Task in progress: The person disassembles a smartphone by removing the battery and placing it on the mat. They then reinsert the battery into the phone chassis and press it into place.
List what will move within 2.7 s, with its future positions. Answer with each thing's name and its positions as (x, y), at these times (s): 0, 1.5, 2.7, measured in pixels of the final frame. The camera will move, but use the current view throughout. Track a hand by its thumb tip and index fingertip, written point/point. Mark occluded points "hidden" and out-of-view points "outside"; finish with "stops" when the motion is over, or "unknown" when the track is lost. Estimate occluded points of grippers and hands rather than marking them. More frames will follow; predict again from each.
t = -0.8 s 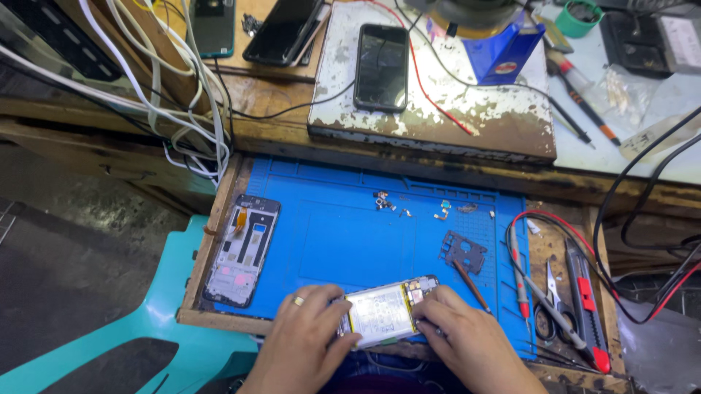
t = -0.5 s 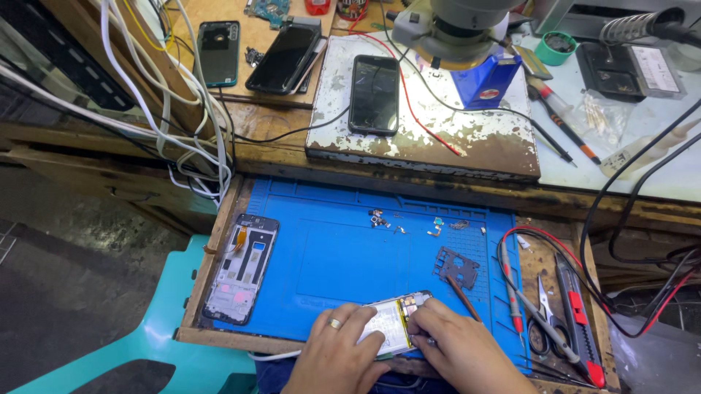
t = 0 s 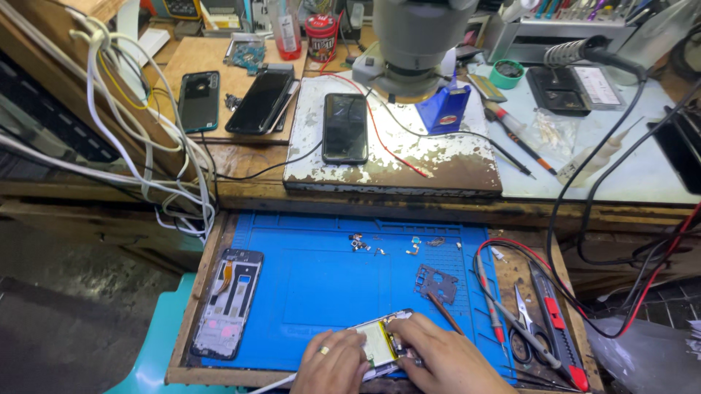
white phone battery: (375, 344) (391, 306) (457, 148)
opened smartphone chassis with circuit board: (370, 346) (373, 349) (367, 311)
left hand: (364, 366)/(359, 356) (347, 345)/(342, 327) (346, 359)/(330, 304)
right hand: (403, 357)/(391, 329) (420, 308)/(412, 296) (450, 169)/(459, 157)

